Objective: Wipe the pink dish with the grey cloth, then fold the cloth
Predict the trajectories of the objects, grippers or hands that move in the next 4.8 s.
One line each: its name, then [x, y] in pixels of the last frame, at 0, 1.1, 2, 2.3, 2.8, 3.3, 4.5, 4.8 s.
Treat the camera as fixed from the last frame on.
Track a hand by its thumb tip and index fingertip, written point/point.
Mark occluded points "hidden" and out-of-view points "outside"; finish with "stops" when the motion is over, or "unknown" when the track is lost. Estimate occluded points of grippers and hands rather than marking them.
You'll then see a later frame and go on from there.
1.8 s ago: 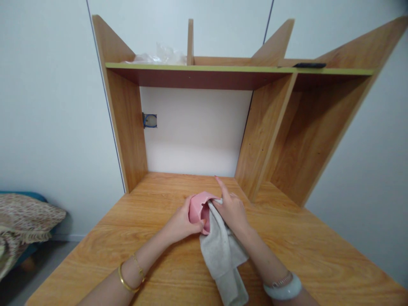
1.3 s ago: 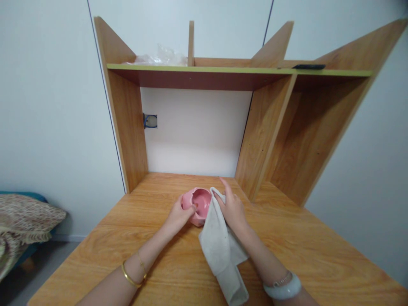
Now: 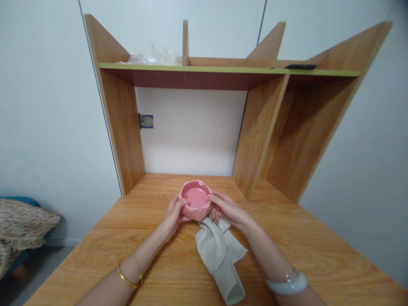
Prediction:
pink dish: [196, 201] [248, 207] [241, 202] [239, 201] [235, 197] stops
grey cloth: [220, 253] [220, 253] [220, 253] [220, 253] [220, 253] [220, 253] [216, 242] [205, 224]
left hand: [188, 198]/[191, 194] [181, 200]/[182, 188] [182, 199]/[183, 189] [182, 199]/[184, 189] [183, 201]/[186, 191] [184, 201]/[186, 192] [188, 209]/[191, 205] [195, 203]/[192, 209]
right hand: [206, 196]/[204, 197] [257, 203]/[256, 206] unknown

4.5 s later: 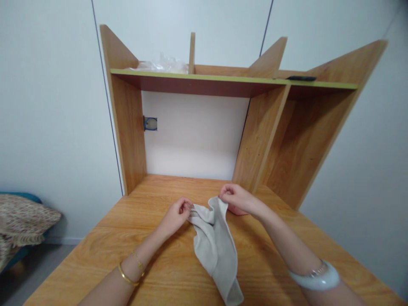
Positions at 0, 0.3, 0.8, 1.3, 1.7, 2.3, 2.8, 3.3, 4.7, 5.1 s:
grey cloth: [217, 244] [207, 225] [197, 198] [201, 170] [192, 167] [202, 202] [205, 246] [201, 257] [210, 247] [210, 244]
left hand: [189, 211]/[192, 207] [196, 205]/[193, 212] [209, 203]/[199, 204] [181, 187]/[183, 179] [164, 156]/[167, 150] [172, 197]/[178, 193] [164, 273]/[177, 278] [175, 219]/[175, 221] [174, 199]/[170, 198] [173, 200]/[170, 200]
right hand: [222, 199]/[222, 199] [214, 175]/[216, 178] [206, 155]/[205, 158] [209, 138]/[210, 140] [218, 139]/[219, 140] [239, 194]/[245, 196] [259, 263]/[260, 264] [210, 229]/[210, 233] [257, 200]/[255, 202] [254, 208]/[253, 211]

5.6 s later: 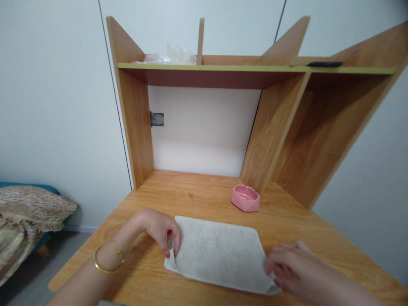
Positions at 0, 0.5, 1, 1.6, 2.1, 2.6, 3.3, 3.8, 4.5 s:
grey cloth: [219, 253] [218, 252] [219, 252] [227, 237] [215, 244] [218, 241] [216, 238] [232, 233] [263, 232]
left hand: [167, 261]/[173, 260] [184, 184]/[178, 197] [174, 190]/[171, 199] [175, 194]/[172, 201] [174, 195]/[172, 202] [174, 196]/[172, 203] stops
right hand: [276, 272]/[271, 281] [254, 234]/[262, 241] [252, 231]/[258, 234] [235, 200]/[231, 193] [196, 216]/[191, 207] [204, 207]/[199, 199] [225, 212]/[235, 224] [244, 216]/[256, 224] unknown

